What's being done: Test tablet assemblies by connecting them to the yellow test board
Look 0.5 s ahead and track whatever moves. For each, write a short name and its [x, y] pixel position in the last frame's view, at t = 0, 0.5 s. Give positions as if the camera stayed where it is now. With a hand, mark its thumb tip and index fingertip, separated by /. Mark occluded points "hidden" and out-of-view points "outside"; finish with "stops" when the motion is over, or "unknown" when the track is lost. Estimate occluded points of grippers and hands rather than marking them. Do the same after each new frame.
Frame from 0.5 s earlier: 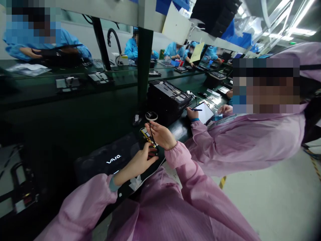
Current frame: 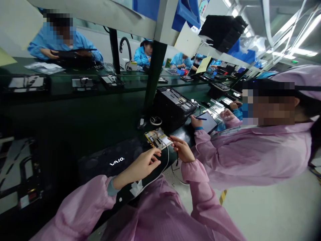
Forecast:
left hand: [160, 161]/[162, 154] [144, 145]/[145, 142]

